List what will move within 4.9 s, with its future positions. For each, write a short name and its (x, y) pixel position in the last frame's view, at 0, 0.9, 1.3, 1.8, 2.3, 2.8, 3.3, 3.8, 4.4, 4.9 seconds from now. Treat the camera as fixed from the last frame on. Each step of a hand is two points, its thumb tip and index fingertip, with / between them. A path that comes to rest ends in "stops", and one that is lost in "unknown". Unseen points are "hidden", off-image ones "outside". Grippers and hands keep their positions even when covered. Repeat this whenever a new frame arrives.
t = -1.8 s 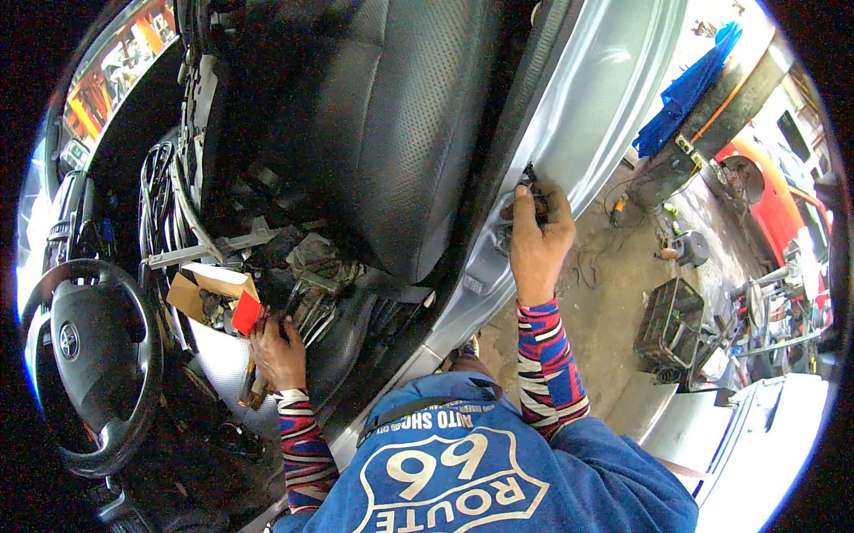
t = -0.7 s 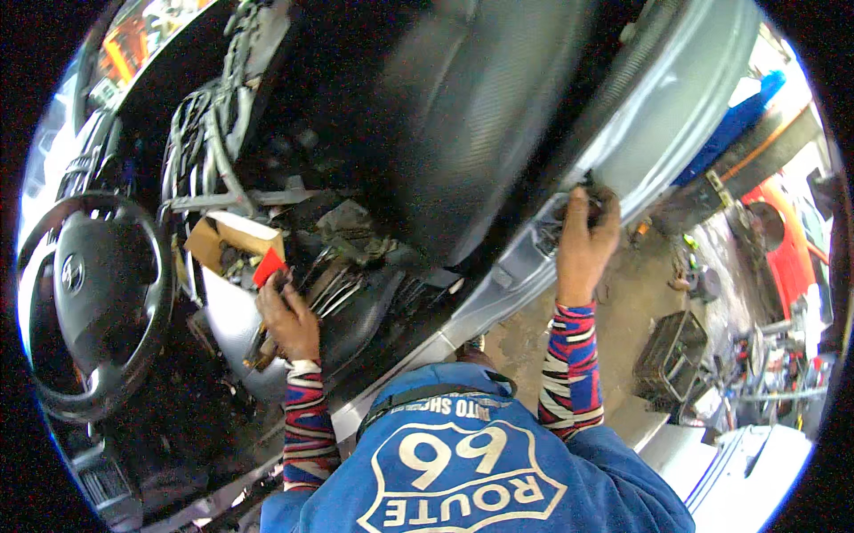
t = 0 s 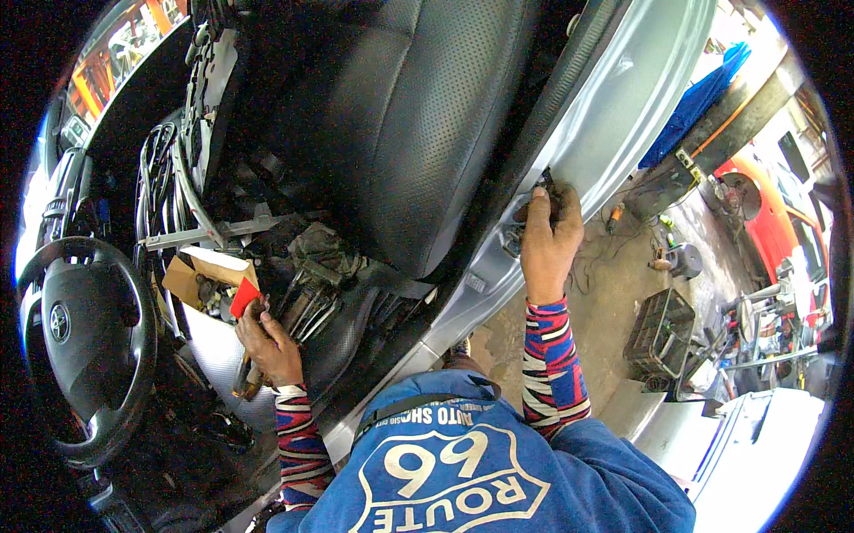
small black car part (door switch): (552, 197) (547, 186) (550, 189) (534, 201) (551, 188) (439, 289) (360, 329) (397, 314) (508, 258) (573, 182)
left hand: (263, 313)/(255, 302) (263, 314)/(255, 302) (263, 313)/(257, 301) (263, 314)/(256, 302) (264, 314)/(256, 303) (278, 319)/(275, 306) (355, 338)/(348, 318) (219, 288)/(215, 289) (310, 337)/(302, 332) (308, 342)/(307, 355)
right hand: (547, 184)/(537, 190) (542, 184)/(535, 190) (542, 183)/(540, 189) (547, 191)/(529, 203) (543, 186)/(537, 187) (461, 267)/(437, 262) (374, 342)/(367, 285) (403, 318)/(395, 296) (520, 239)/(515, 225) (554, 181)/(566, 159)

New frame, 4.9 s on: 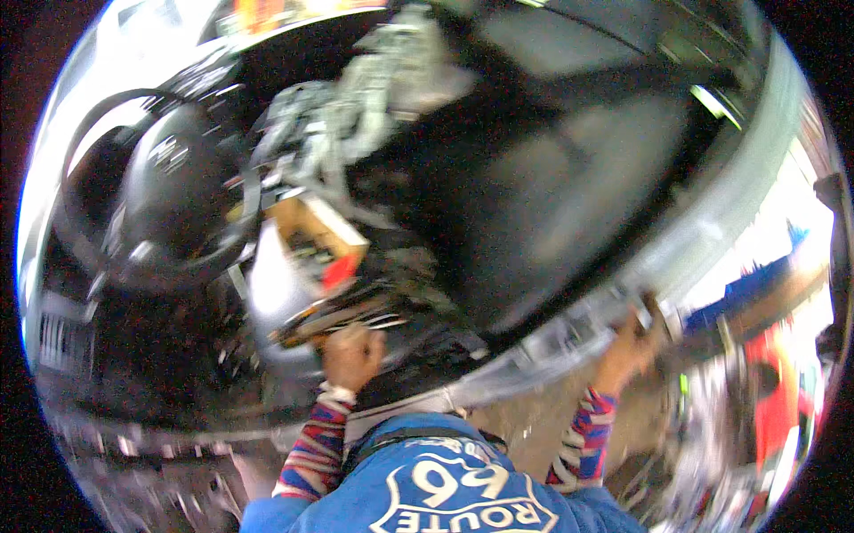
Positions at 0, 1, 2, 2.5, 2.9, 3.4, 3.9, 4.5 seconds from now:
small black car part (door switch): (645, 313) (628, 289) (620, 292) (629, 289) (630, 287) (617, 285) hidden hidden
left hand: (379, 334)/(369, 344) (366, 329)/(359, 341) (368, 329)/(360, 340) (372, 328)/(365, 340) (371, 329)/(364, 340) (361, 328)/(355, 341) (453, 373)/(446, 385) (577, 407)/(577, 411)
right hand: (633, 307)/(646, 294) (615, 282)/(616, 278) (614, 285)/(617, 284) (620, 284)/(625, 275) (618, 283)/(624, 276) (610, 281)/(616, 277) (546, 390)/(559, 380) outside

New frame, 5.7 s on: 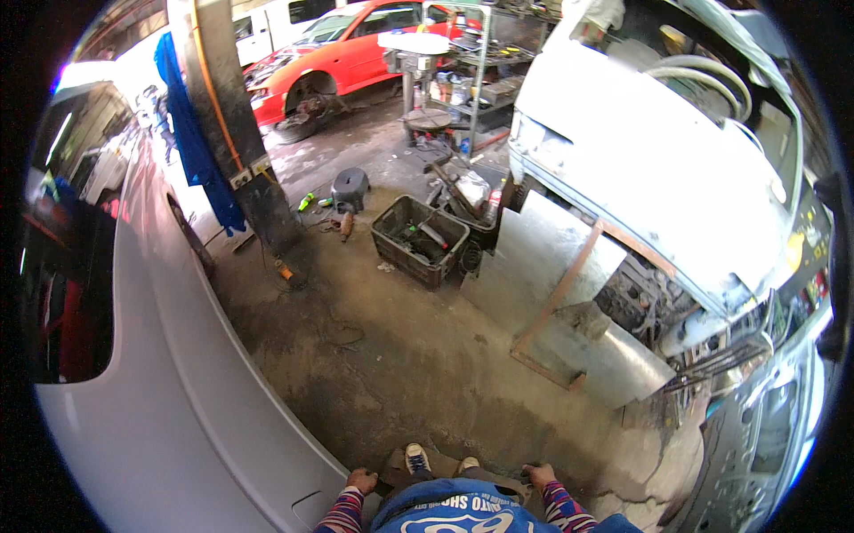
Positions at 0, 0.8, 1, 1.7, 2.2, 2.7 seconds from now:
left hand: (374, 476)/(362, 472) (467, 477)/(463, 469) (498, 467)/(495, 460) (529, 455)/(525, 452) (557, 473)/(553, 471) (559, 481)/(553, 480)
right hand: (523, 466)/(524, 471) outside outside outside outside outside

